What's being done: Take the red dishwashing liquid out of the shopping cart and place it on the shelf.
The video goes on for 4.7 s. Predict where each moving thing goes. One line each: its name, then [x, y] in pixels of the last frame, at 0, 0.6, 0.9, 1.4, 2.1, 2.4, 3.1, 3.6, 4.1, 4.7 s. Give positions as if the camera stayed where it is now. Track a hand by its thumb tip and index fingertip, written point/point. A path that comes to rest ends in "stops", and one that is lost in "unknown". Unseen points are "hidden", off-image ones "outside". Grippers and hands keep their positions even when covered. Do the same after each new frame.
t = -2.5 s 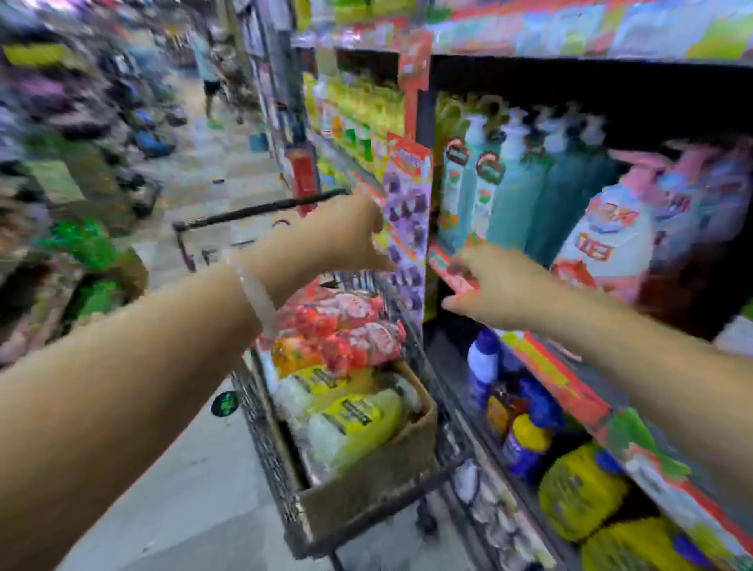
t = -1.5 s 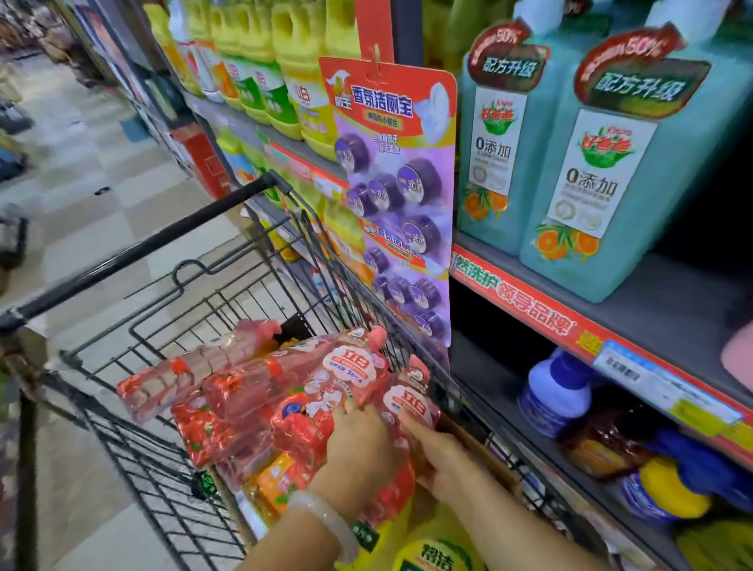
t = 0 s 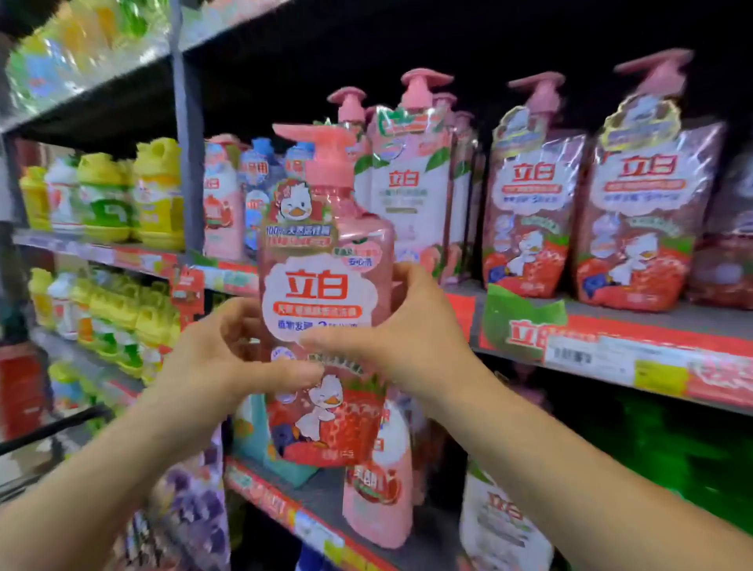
pink strawberry dish soap pump bottle: [326, 318] [540, 155] [528, 203] [527, 201] [521, 199] stops
pink strawberry dish soap pump bottle: hidden hidden hidden hidden hidden outside outside outside outside [176, 551]
left hand: [316, 406]/[303, 320] [525, 191]/[517, 160] [520, 233]/[518, 207] [521, 229]/[513, 200] [500, 234]/[478, 193] [367, 319]/[356, 302] outside outside outside [173, 567]/[182, 554]
right hand: [297, 346]/[361, 272] [513, 158]/[551, 125] [502, 205]/[543, 180] [513, 216]/[564, 177] [518, 209]/[578, 155] [333, 317]/[347, 280] outside outside outside [186, 561]/[199, 543]

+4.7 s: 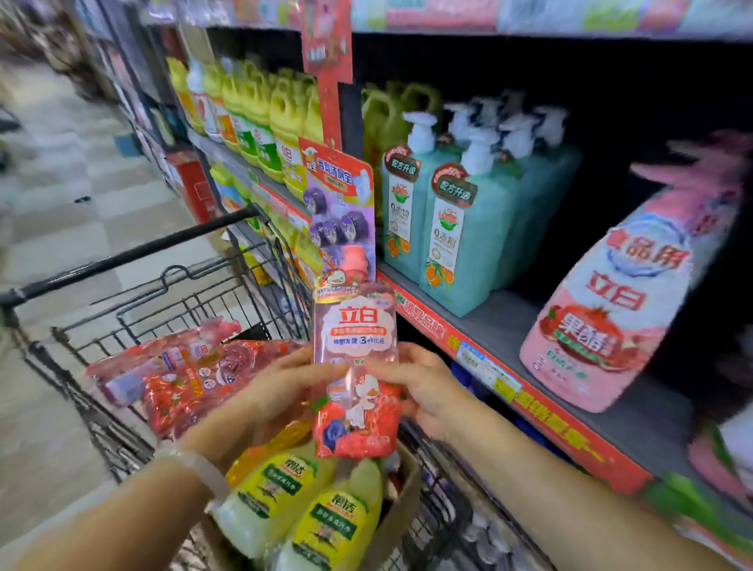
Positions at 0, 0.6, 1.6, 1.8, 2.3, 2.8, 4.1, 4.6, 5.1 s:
right hand: [361, 369]/[368, 354] outside unknown

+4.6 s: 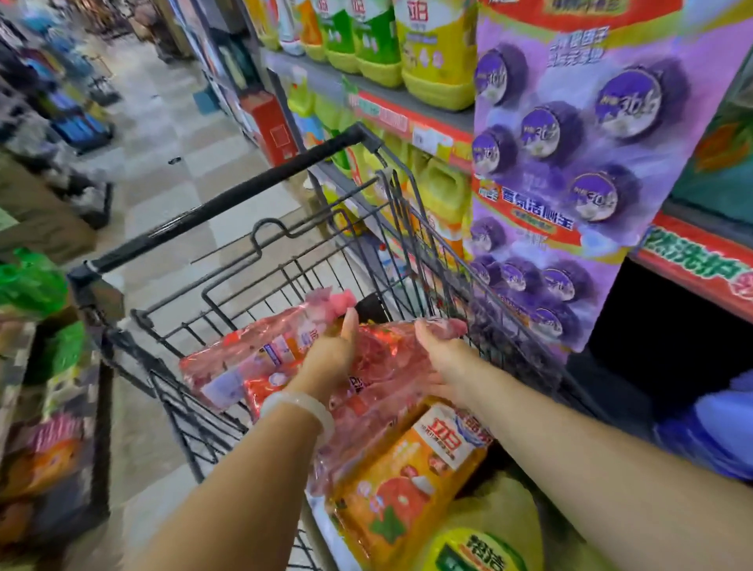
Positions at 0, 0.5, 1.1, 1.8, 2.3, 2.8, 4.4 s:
left hand: [360, 313]/[345, 321] [354, 353]/[347, 346] unknown
right hand: [408, 316]/[420, 344] [386, 350]/[381, 368] unknown

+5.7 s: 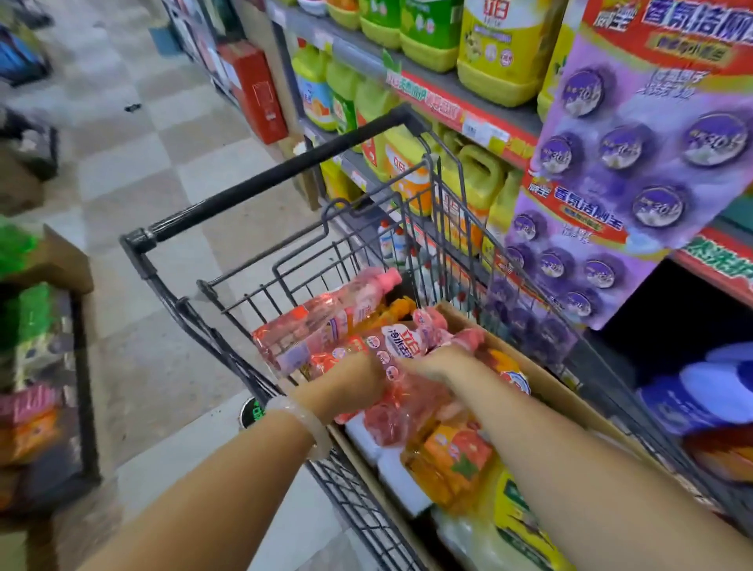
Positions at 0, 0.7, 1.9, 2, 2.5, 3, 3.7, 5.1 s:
tapered red dish soap pump bottle: [414, 394] [452, 382] hidden hidden hidden hidden hidden hidden
left hand: [386, 378]/[383, 382] [444, 371]/[451, 378] unknown
right hand: [395, 358]/[427, 363] [453, 377]/[454, 350] unknown

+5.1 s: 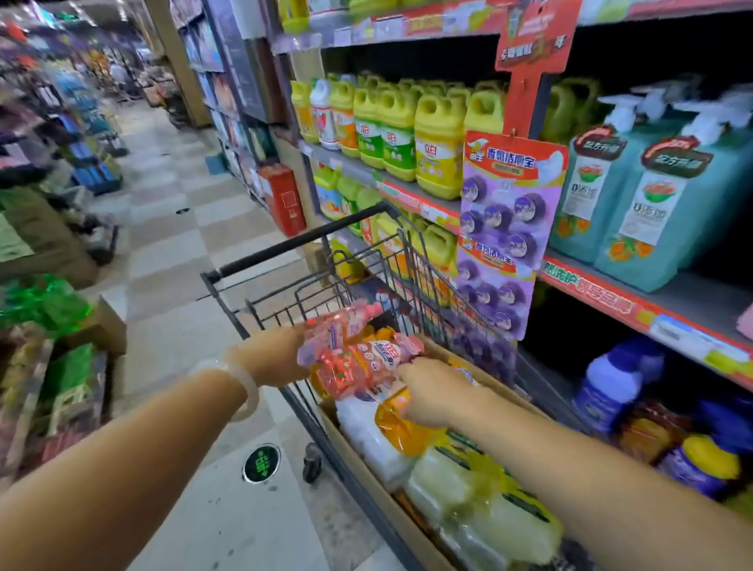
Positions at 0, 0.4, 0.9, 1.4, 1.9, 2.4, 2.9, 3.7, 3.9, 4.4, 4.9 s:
tapered red dish soap pump bottle: [338, 330] [328, 315] [336, 318] [339, 306] [625, 156] hidden hidden hidden hidden hidden hidden
left hand: [316, 369]/[313, 355] [306, 341]/[296, 332] [316, 345]/[309, 331] [320, 310]/[325, 316] [607, 234]/[608, 206] unknown
right hand: [404, 406]/[407, 388] [325, 344]/[336, 346] [312, 305]/[335, 326] [343, 293]/[332, 313] [604, 200]/[616, 177] unknown

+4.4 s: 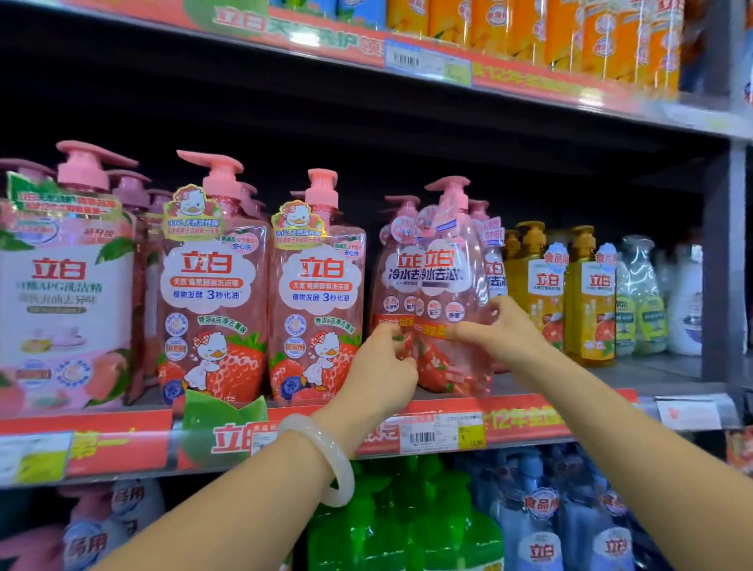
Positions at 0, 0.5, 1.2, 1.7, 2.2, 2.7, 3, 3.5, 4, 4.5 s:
tapered red dish soap pump bottle: [451, 294] [450, 292] [428, 291] [439, 289] hidden hidden hidden hidden hidden [447, 286]
left hand: [409, 352]/[404, 321] [449, 367]/[411, 343] [419, 368]/[389, 348] [411, 395]/[394, 345] unknown
right hand: [443, 328]/[471, 312] [467, 326]/[457, 322] [454, 319]/[450, 312] [471, 326]/[477, 301] outside unknown

